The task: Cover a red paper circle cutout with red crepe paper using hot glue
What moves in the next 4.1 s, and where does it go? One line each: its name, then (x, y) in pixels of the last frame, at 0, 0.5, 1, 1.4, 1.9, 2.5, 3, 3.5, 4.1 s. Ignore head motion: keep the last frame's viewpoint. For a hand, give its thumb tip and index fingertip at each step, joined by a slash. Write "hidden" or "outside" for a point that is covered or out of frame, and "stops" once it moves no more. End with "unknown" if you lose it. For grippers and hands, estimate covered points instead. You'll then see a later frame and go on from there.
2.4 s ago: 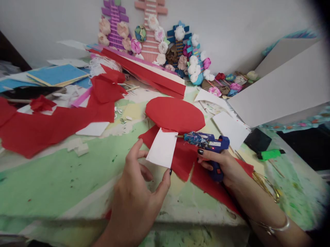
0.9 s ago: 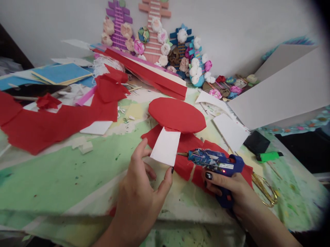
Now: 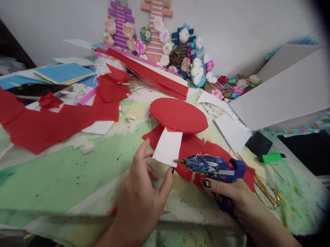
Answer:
blue hot glue gun: (219, 170) (209, 146) (216, 163) (217, 150) (219, 152) (219, 160) (220, 156) (220, 159) (224, 156)
left hand: (166, 168)/(148, 140) (164, 168)/(149, 141) (165, 168)/(149, 140) (165, 168)/(149, 141) (165, 169)/(150, 141) (159, 169)/(149, 143) (207, 148)/(213, 148) (214, 157)/(225, 157) (223, 153)/(222, 154)
right hand: (202, 178)/(212, 188) (197, 151)/(203, 159) (202, 173)/(209, 183) (201, 155)/(209, 164) (202, 157)/(208, 163) (203, 168)/(204, 163) (201, 165)/(201, 161) (201, 167)/(203, 166) (205, 164)/(206, 163)

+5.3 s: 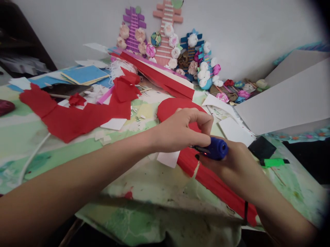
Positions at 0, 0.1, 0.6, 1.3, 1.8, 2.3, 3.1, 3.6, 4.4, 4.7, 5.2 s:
blue hot glue gun: (214, 149) (215, 146) (220, 152) (213, 145) (205, 161) (201, 155) (271, 160) (329, 201) (297, 195) stops
red circle cutout with white stem: (174, 108) (174, 108) (174, 108) (174, 108) (185, 121) stops
red crepe paper sheet: (222, 189) (222, 189) (222, 189) (222, 189) (222, 189) (222, 189) (222, 189) (222, 189) (222, 189) (229, 180) (275, 222)
left hand: (204, 139)/(202, 142) (205, 138)/(204, 140) (211, 144)/(208, 144) (152, 150)/(157, 126) (162, 159)/(158, 140) (166, 156)/(160, 141) (164, 153)/(157, 139) (164, 152)/(154, 138) (161, 151)/(152, 138) (163, 154)/(153, 140) (158, 152)/(155, 143)
right hand: (204, 156)/(207, 159) (206, 154)/(207, 156) (208, 161)/(208, 162) (204, 151)/(210, 155) (201, 166)/(203, 171) (196, 160)/(198, 166) (251, 160)/(253, 165) (320, 200)/outside (254, 162)/(250, 155) (222, 154)/(224, 154) (287, 203)/(289, 195)

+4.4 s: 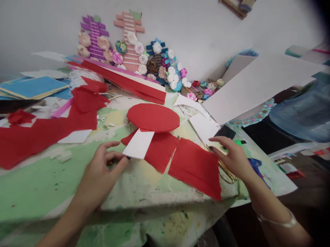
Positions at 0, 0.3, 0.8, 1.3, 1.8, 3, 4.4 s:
red crepe paper sheet: (196, 167) (197, 167) (210, 189) (144, 196) (148, 174) (154, 165) (159, 166)
left hand: (129, 155)/(120, 144) (130, 157)/(121, 146) (118, 155)/(117, 148) (140, 155)/(135, 160) (135, 139)/(132, 143) (141, 136)/(131, 137) (143, 180)/(155, 143)
right hand: (213, 147)/(211, 142) (191, 146)/(193, 146) (216, 172)/(219, 166) (150, 170)/(153, 166) (157, 147)/(161, 153) (162, 140)/(168, 147) (169, 140)/(171, 141)

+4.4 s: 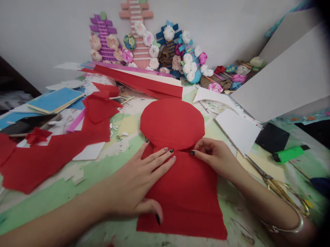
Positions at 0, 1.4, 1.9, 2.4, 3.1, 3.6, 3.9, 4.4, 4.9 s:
left hand: (164, 216)/(176, 160) (140, 243)/(157, 217) unknown

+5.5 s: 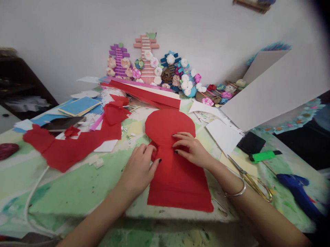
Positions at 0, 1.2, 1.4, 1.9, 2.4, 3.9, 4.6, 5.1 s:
left hand: (157, 157)/(158, 154) (169, 156)/(171, 149) (169, 156)/(170, 150) (173, 158)/(170, 149) (169, 151)/(169, 149) (168, 146)/(170, 144) (169, 149)/(173, 150) (170, 147)/(173, 146)
right hand: (177, 150)/(173, 149) (182, 152)/(184, 153) (184, 151)/(186, 153) (181, 151)/(183, 152) (177, 151)/(176, 152) (177, 148)/(177, 151) stops

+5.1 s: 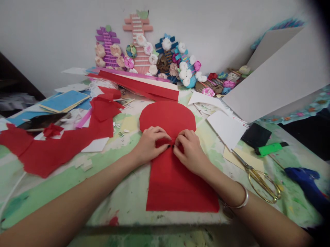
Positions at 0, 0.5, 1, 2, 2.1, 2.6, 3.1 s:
red circle cutout with white stem: (168, 122) (168, 122) (168, 122) (168, 122) (168, 125) (185, 104) (256, 56)
red crepe paper sheet: (180, 178) (181, 178) (179, 177) (180, 177) (180, 176) (173, 168) (172, 151)
left hand: (167, 144)/(171, 142) (166, 143)/(170, 137) (153, 141)/(161, 128) (153, 159)/(143, 170) (150, 154)/(147, 164) (169, 144)/(166, 144) (161, 127)/(158, 136)
right hand: (176, 145)/(177, 147) (182, 147)/(175, 144) (179, 148)/(170, 144) (191, 126)/(196, 123) (188, 125)/(195, 122) (205, 122)/(211, 119) (233, 112)/(225, 113)

